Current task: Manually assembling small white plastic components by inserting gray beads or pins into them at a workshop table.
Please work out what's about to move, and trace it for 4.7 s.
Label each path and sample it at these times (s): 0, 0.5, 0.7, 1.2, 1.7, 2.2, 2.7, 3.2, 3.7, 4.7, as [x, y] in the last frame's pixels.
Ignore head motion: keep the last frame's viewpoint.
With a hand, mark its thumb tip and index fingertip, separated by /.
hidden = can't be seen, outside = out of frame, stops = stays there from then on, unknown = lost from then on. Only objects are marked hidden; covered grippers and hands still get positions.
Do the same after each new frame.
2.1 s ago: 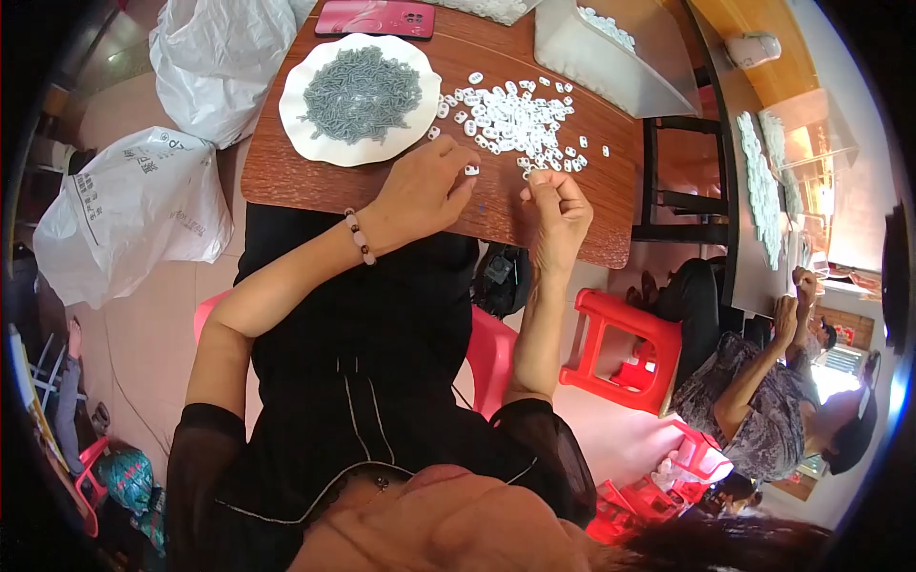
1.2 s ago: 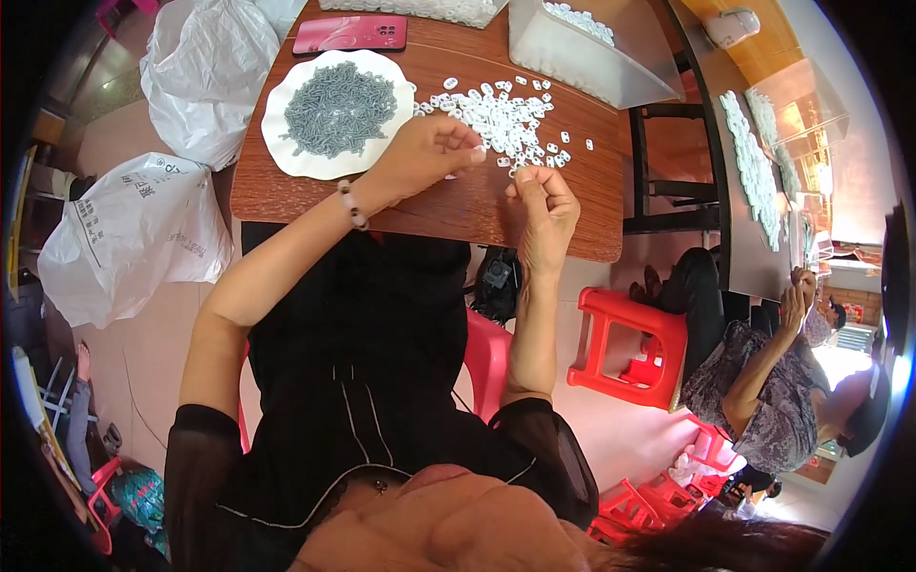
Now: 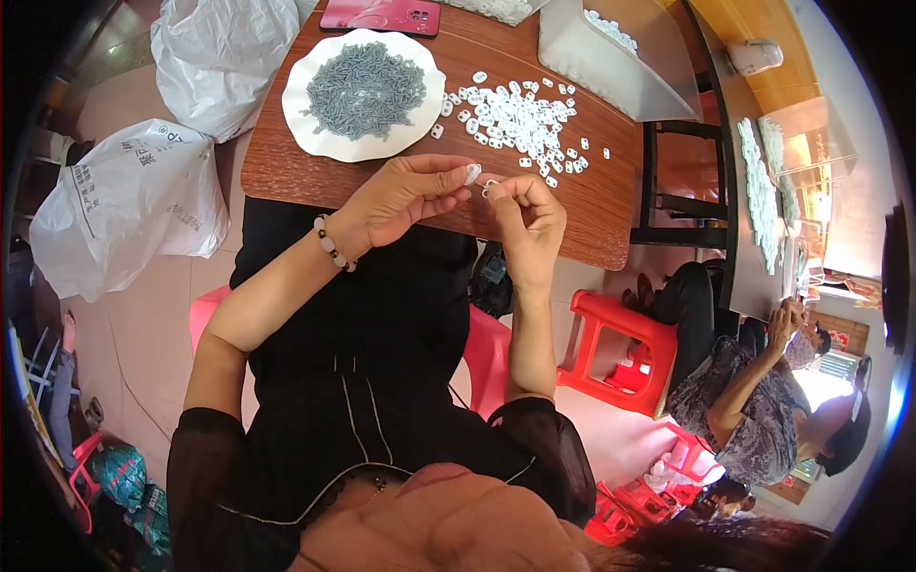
white plastic oval shell: [488, 187] [488, 185] [488, 186] [477, 182] [477, 204] [474, 209] stops
white plastic two-hole cover: [472, 173] [473, 174] [473, 174] [471, 178] [472, 195] [471, 200] stops
left hand: [458, 172]/[471, 166] [459, 176]/[470, 169] [459, 177]/[467, 170] [459, 182]/[467, 174] [459, 192]/[466, 189] [455, 196]/[462, 205] [460, 204]/[459, 215] stops
right hand: [495, 188]/[495, 194] [494, 186]/[493, 194] [493, 186]/[494, 194] [483, 187]/[485, 191] [474, 207]/[476, 164] [467, 221]/[465, 183] [458, 225]/[454, 183] [456, 226]/[451, 191] [455, 223]/[451, 193] [457, 215]/[453, 191]

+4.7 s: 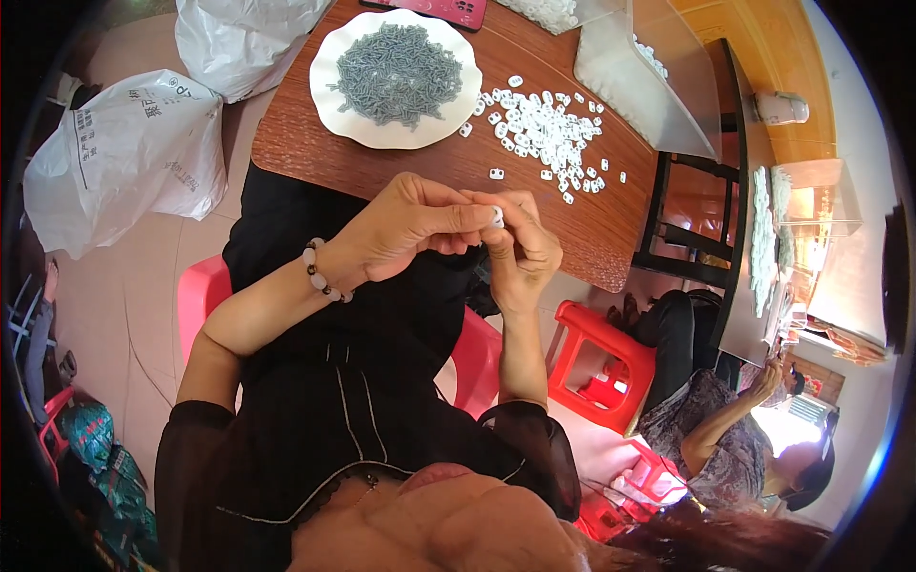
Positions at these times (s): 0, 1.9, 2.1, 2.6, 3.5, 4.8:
white plastic oval shell: [497, 220] [501, 202] [502, 198] [499, 196] [493, 190] hidden
white plastic two-hole cover: [497, 216] [501, 199] [501, 195] [498, 193] [493, 187] hidden
left hand: [485, 214]/[485, 228] [483, 202]/[494, 218] [485, 198]/[497, 211] [481, 193]/[493, 205] [481, 187]/[489, 199] [458, 182]/[466, 192]
right hand: [482, 222]/[479, 196] [511, 212]/[479, 189] [523, 206]/[483, 170] [533, 197]/[478, 168] [491, 199]/[493, 172] [573, 130]/[572, 126]

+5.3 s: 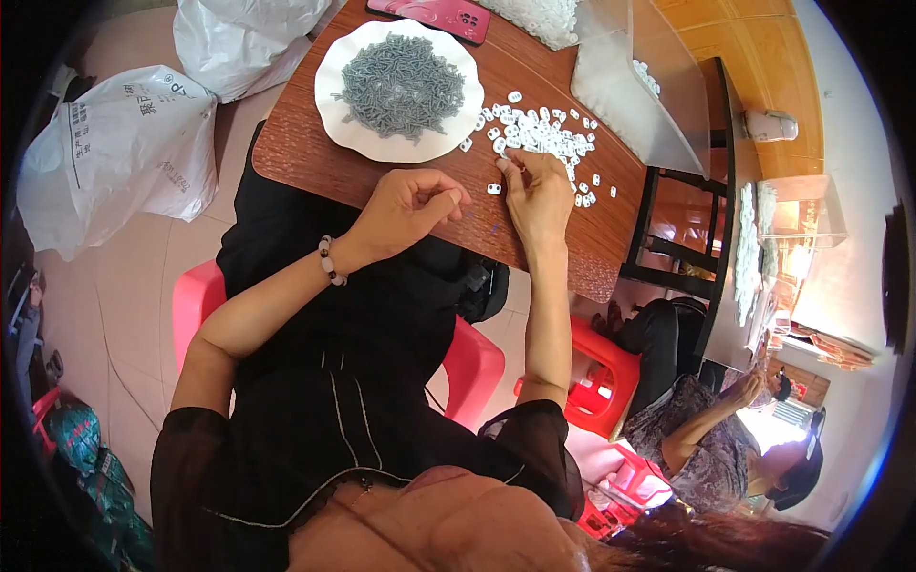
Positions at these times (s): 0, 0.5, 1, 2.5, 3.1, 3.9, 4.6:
left hand: [456, 199]/[465, 205] [456, 200]/[465, 204] [464, 177]/[465, 171] [430, 96]/[428, 98] [432, 101]/[430, 99] [439, 110]/[431, 122] [473, 191]/[465, 194]
right hand: [510, 163]/[512, 157] [508, 163]/[511, 157] [514, 155]/[514, 154] [446, 120]/[448, 119] [442, 112]/[439, 115] [443, 126]/[450, 121] [481, 202]/[488, 199]

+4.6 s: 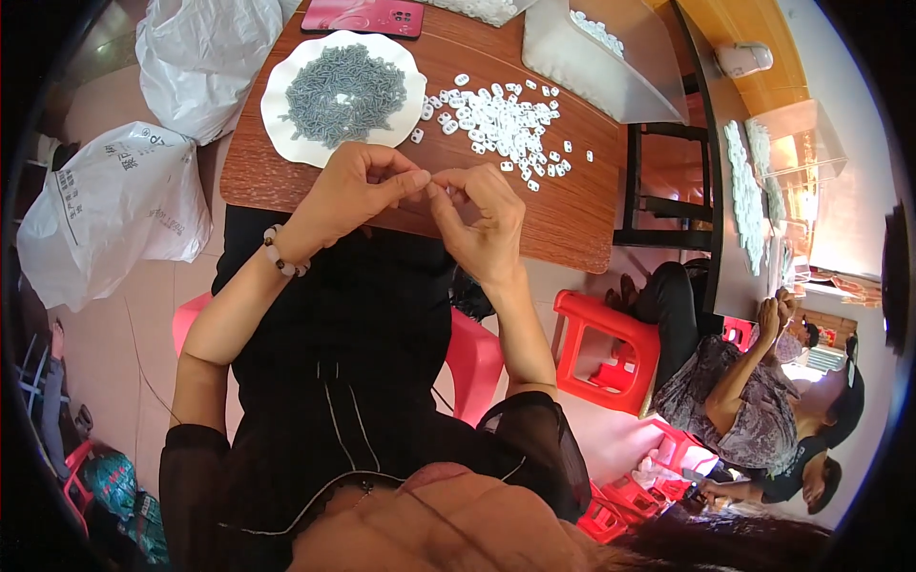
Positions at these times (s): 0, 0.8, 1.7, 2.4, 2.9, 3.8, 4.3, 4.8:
white plastic oval shell: hidden [452, 188] [442, 203] stops
left hand: [425, 180]/[421, 185] [431, 200]/[433, 206] [427, 201]/[429, 206] [430, 204]/[433, 211] [432, 207]/[432, 213] stops
right hand: [436, 189]/[440, 184] [456, 188]/[458, 178] [452, 202]/[444, 204] [448, 205]/[444, 207] [447, 208]/[440, 212] [450, 209]/[444, 208] [450, 218]/[449, 224] [446, 212]/[443, 218]

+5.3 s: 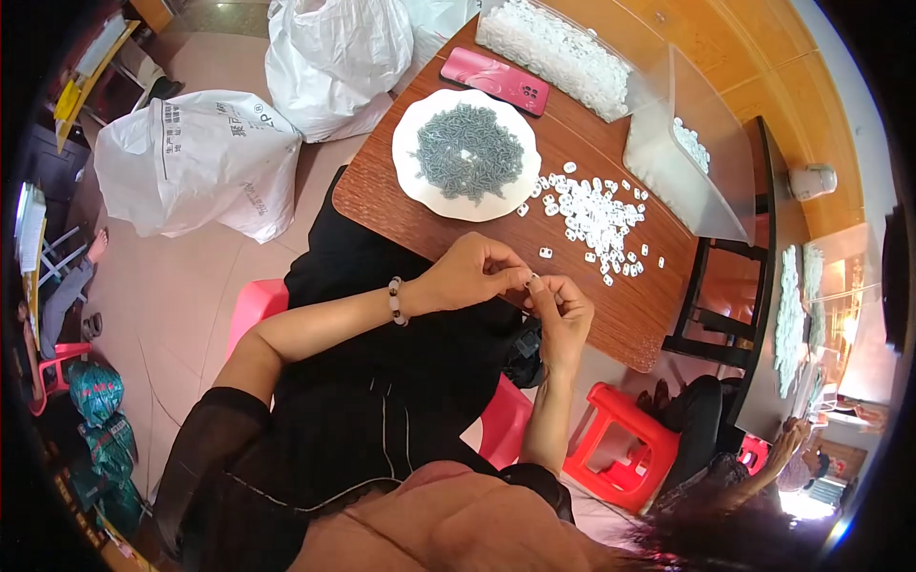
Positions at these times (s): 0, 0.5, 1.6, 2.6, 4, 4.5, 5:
white plastic oval shell: [534, 279] [530, 273] [547, 263] [545, 261] hidden hidden [550, 264]
white plastic two-hole piece: [545, 252] [545, 252] [545, 252] [545, 252] hidden [538, 264] [534, 267]
left hand: [527, 279]/[525, 282] [521, 272]/[522, 278] [524, 282]/[520, 289] [517, 261]/[514, 266] stops
right hand: [539, 281]/[533, 288] [534, 275]/[528, 280] [555, 273]/[559, 272] [546, 267]/[556, 263] [548, 267]/[556, 259] [536, 271]/[535, 264] [538, 275]/[533, 275]

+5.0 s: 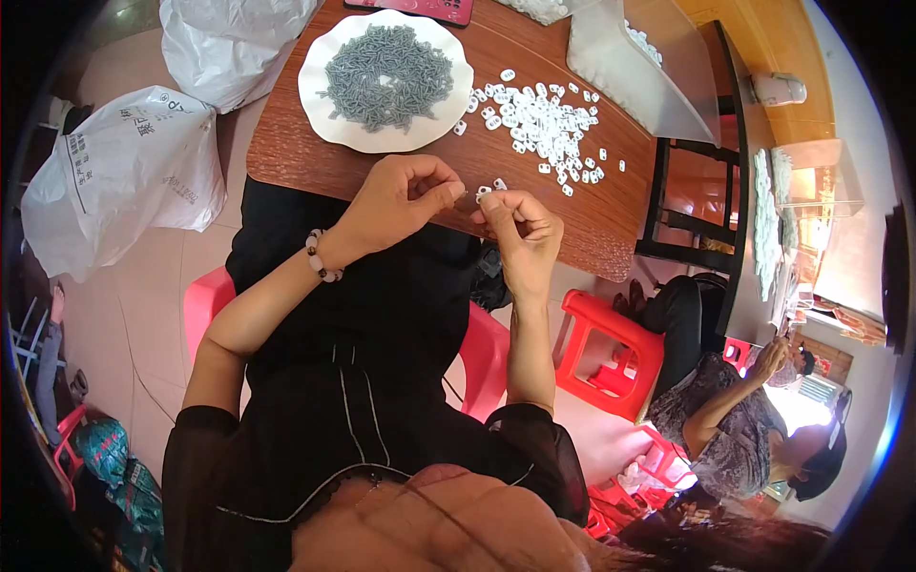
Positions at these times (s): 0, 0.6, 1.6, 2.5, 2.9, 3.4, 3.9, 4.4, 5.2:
white plastic two-hole piece: [482, 192] [475, 195] [466, 198] [472, 197] [468, 197] [465, 199] [470, 191] stops
right hand: [489, 199]/[483, 200] [481, 203]/[477, 206] [472, 206]/[468, 212] [477, 204]/[473, 209] [474, 204]/[471, 211] [471, 205]/[468, 212] [475, 198]/[469, 204] stops

